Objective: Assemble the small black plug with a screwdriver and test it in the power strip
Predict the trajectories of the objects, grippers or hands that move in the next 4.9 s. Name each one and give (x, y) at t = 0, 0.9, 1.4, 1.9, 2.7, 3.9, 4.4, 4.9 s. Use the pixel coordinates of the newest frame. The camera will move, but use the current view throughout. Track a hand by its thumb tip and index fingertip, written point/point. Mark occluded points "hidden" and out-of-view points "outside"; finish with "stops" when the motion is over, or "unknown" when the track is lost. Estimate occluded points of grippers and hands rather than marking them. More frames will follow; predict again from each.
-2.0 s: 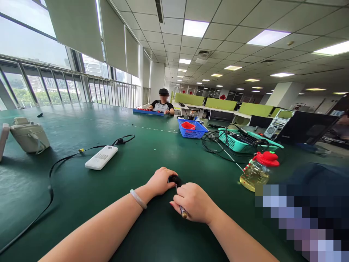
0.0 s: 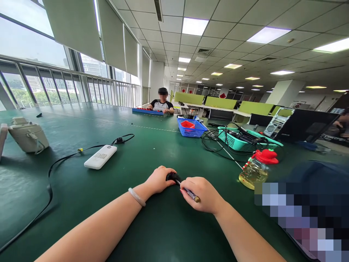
silver screwdriver: (189, 192) (192, 186) (189, 185) (192, 183) (198, 171) (198, 175) (194, 181) (191, 182)
small black plug insert: hidden hidden hidden (177, 172) (183, 166) stops
right hand: (184, 189)/(183, 192) (187, 183)/(188, 188) (185, 184)/(185, 188) (188, 180)/(188, 185) (192, 174)/(188, 173) (203, 166)/(197, 178) (194, 172)/(192, 182) (190, 176)/(188, 183)

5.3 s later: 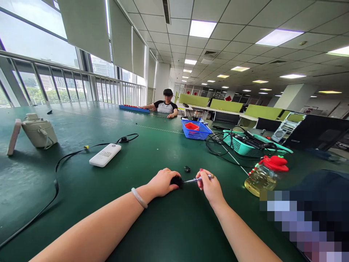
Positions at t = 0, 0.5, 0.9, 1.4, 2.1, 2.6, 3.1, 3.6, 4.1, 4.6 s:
silver screwdriver: (198, 179) (193, 188) (190, 194) (186, 190) (191, 188) (196, 184) (193, 183) (194, 181) (196, 179) (207, 172)
left hand: (178, 187)/(180, 177) (178, 187)/(180, 177) (178, 185)/(179, 176) (178, 186)/(180, 178) (179, 186)/(180, 177) (178, 187)/(180, 177) (179, 186)/(181, 178) (180, 185)/(182, 178) (180, 182)/(184, 175) (170, 173)/(177, 167)
right hand: (199, 169)/(197, 179) (190, 183)/(190, 192) (187, 189)/(187, 196) (184, 186)/(183, 194) (184, 181)/(187, 191) (193, 177)/(192, 188) (185, 178)/(187, 186) (187, 175)/(190, 183) (190, 173)/(191, 180) (210, 164)/(206, 172)

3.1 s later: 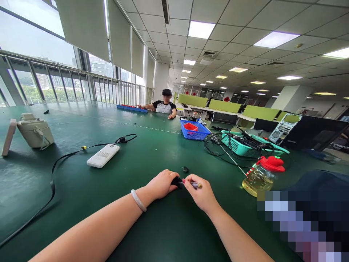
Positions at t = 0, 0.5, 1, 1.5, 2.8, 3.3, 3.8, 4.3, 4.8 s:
silver screwdriver: (191, 184) (193, 182) (194, 179) (205, 173) (199, 174) (197, 172) (192, 177) (203, 176) (204, 177)
black plug body: (177, 182) (178, 180) (178, 179) (177, 181) hidden hidden hidden (174, 186) (169, 190)
small black plug insert: (185, 170) (185, 170) (185, 170) (185, 170) (184, 171) (183, 170) (178, 178) hidden hidden
left hand: (177, 187)/(179, 178) (179, 186)/(181, 179) (179, 183)/(183, 175) (169, 173)/(176, 167) (175, 180)/(175, 177) (173, 178)/(172, 171) (175, 179)/(173, 168) (181, 191)/(181, 184) (172, 193)/(173, 192)
right hand: (184, 179)/(186, 187) (185, 176)/(188, 184) (188, 174)/(190, 181) (208, 165)/(204, 172) (199, 167)/(195, 173) (196, 169)/(193, 172) (196, 170)/(191, 177) (212, 166)/(203, 175) (213, 166)/(204, 175)

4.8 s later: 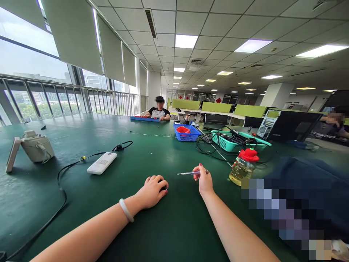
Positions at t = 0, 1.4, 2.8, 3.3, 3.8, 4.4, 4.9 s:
black plug body: (164, 188) (96, 178) (96, 179) (95, 180) (94, 180) stops
left hand: (167, 191)/(168, 190) (98, 175)/(100, 171) (95, 176)/(102, 170) unknown
right hand: (199, 163)/(194, 172) (206, 161)/(199, 170) stops

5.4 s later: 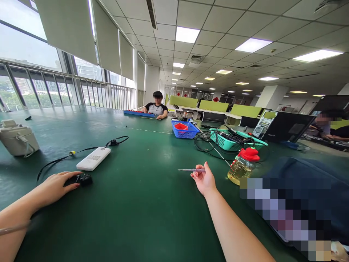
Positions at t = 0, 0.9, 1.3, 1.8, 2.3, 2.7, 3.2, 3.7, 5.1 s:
black plug body: (81, 180) (86, 180) (84, 178) (85, 177) (84, 177) (85, 179) (85, 177) (87, 176) (164, 178)
left hand: (78, 182)/(80, 172) (81, 173)/(83, 173) (89, 178)/(89, 176) (93, 179)/(92, 166) (92, 180)/(92, 168) (90, 182)/(93, 170) (89, 179)/(93, 171) (89, 179)/(92, 172) (165, 181)/(169, 171)
right hand: (206, 160)/(198, 168) (205, 160)/(198, 168) (205, 160)/(198, 168) (205, 160)/(198, 168) (205, 160)/(198, 168) (205, 160)/(198, 168) (205, 160)/(197, 168) (204, 160)/(197, 168) (185, 167)/(185, 178)

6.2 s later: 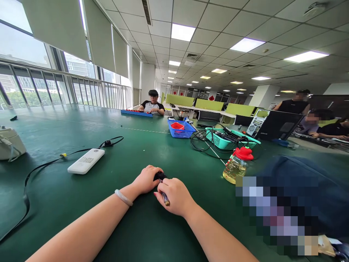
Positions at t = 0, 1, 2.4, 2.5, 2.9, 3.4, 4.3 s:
silver screwdriver: (164, 194) (167, 195) (168, 194) (165, 198) (176, 182) (174, 186) (176, 180)
right hand: (157, 194)/(161, 195) (160, 193)/(164, 195) (160, 193)/(164, 196) (158, 199)/(163, 200) (169, 177)/(172, 187) (165, 182)/(169, 190) (170, 174)/(172, 183)

